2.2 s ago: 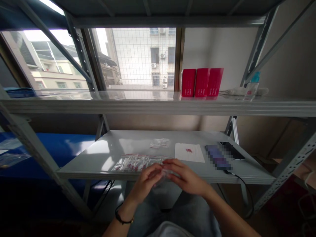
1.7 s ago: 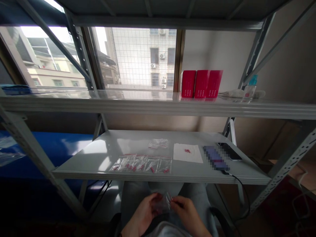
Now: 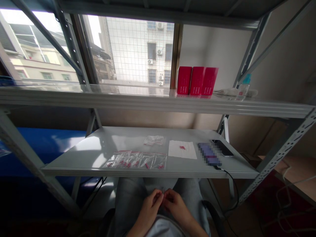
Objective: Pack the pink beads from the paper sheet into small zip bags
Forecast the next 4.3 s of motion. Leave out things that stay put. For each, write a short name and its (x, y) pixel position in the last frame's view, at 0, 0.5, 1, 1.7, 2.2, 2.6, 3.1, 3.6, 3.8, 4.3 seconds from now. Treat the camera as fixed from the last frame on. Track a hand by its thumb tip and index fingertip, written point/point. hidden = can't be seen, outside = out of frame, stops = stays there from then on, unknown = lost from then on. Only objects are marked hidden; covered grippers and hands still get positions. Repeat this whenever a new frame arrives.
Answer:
small clear zip bag: (162, 196) (166, 196) (165, 198) (163, 200) (162, 201) (166, 201) (170, 195) (154, 176) (152, 178) hidden
left hand: (164, 194)/(165, 199) (164, 196)/(168, 195) (166, 195)/(165, 206) (160, 200)/(163, 207) (159, 199)/(160, 206) (162, 203)/(165, 209) (174, 208)/(175, 226) (161, 172)/(161, 171) (162, 174)/(156, 170) unknown
right hand: (161, 198)/(163, 201) (164, 194)/(165, 200) (162, 199)/(163, 206) (165, 199)/(163, 206) (169, 203)/(163, 206) (168, 203)/(165, 207) (178, 201)/(172, 192) (162, 184)/(160, 181) (170, 180)/(167, 179) (166, 180)/(163, 180)

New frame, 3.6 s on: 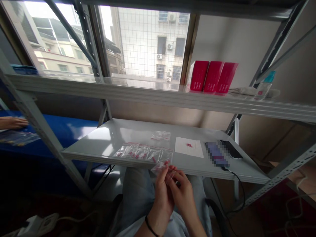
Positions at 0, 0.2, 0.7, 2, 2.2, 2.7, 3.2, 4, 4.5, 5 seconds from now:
small clear zip bag: (161, 169) (159, 171) hidden (148, 133) stops
small clear zip bag: (154, 155) (154, 155) hidden (153, 156) (152, 156) (164, 179) (165, 191) (169, 192) (167, 194) (166, 193)
right hand: (169, 177)/(167, 175) (175, 175)/(172, 173) (171, 174)/(168, 174) (183, 139)/(183, 141) (184, 137)/(184, 139) (173, 177)/(170, 179) (170, 191)/(172, 200) (167, 197)/(166, 202) (170, 196)/(168, 201) (173, 199)/(167, 200)

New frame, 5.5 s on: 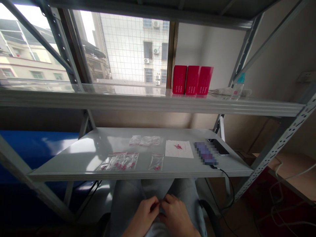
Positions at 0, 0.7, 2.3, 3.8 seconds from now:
small clear zip bag: (160, 205) (152, 182) (157, 192) hidden
left hand: (162, 203)/(159, 213) (158, 179)/(160, 178) (157, 186)/(152, 180) (174, 158)/(173, 158)
right hand: (163, 212)/(160, 209) (158, 191)/(156, 186) unknown

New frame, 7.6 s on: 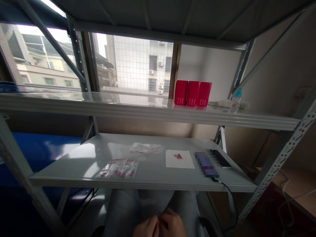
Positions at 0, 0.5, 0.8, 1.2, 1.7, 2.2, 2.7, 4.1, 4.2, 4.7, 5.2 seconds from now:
small clear zip bag: hidden (161, 210) (155, 194) (145, 190) (152, 195) (143, 151) (146, 146) hidden hidden hidden hidden
small clear zip bag: hidden hidden hidden hidden hidden hidden hidden (121, 166) (122, 167) (151, 211) (158, 216)
right hand: (161, 223)/(157, 228) (166, 223)/(158, 213) (161, 202)/(158, 204) (157, 199)/(155, 205) (163, 198)/(156, 195) (166, 201)/(165, 204) (196, 167)/(199, 181) (177, 143)/(178, 148) (180, 139)/(179, 145) (157, 207)/(157, 217) (158, 214)/(160, 225)

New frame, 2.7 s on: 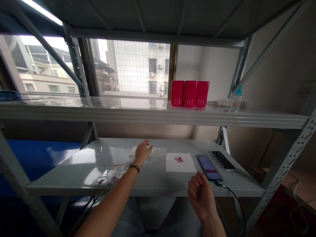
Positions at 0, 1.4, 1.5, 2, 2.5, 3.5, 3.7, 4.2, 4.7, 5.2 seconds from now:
small clear zip bag: hidden (120, 171) (121, 173) (151, 221) (159, 224) (159, 226) (159, 223) (158, 227) (161, 230) (165, 207)
left hand: (152, 146)/(151, 142) (128, 165)/(129, 165) (127, 164)/(128, 163) (150, 210)/(150, 213) (158, 221)/(158, 230) (159, 222)/(158, 233) (157, 224)/(158, 234) (155, 224)/(155, 234) (158, 228)/outside (170, 231)/(176, 230)
right hand: (198, 171)/(202, 186) (178, 146)/(179, 150) (181, 141)/(180, 148) (157, 216)/(157, 227) (160, 223)/(161, 235) (159, 223)/(157, 236) (162, 226)/(160, 235) (165, 232)/(157, 236) (164, 231)/(159, 233) (169, 218)/(165, 208)

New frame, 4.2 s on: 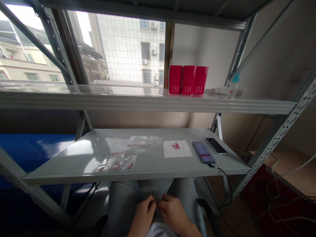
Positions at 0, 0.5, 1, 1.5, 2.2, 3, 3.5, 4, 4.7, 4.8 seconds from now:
small clear zip bag: (157, 204) (160, 206) (163, 187) (148, 186) (160, 175) hidden hidden hidden hidden hidden
small clear zip bag: (129, 162) (129, 162) (129, 162) (129, 162) (129, 162) (129, 162) (130, 164) (140, 167) (143, 166) (143, 166)
left hand: (154, 201)/(155, 209) (157, 205)/(158, 213) (169, 205)/(174, 204) (153, 179)/(155, 182) (166, 172)/(163, 168) (124, 149)/(123, 148) (137, 174)/(136, 167) (142, 173)/(145, 172) (148, 170)/(151, 169) (148, 171)/(151, 170)
right hand: (163, 207)/(157, 211) (162, 206)/(158, 209) (167, 196)/(163, 188) (159, 190)/(158, 193) (170, 184)/(169, 182) (171, 137)/(172, 141) (169, 144)/(170, 143) (170, 138)/(172, 141) (163, 153)/(164, 155) (164, 153)/(164, 154)

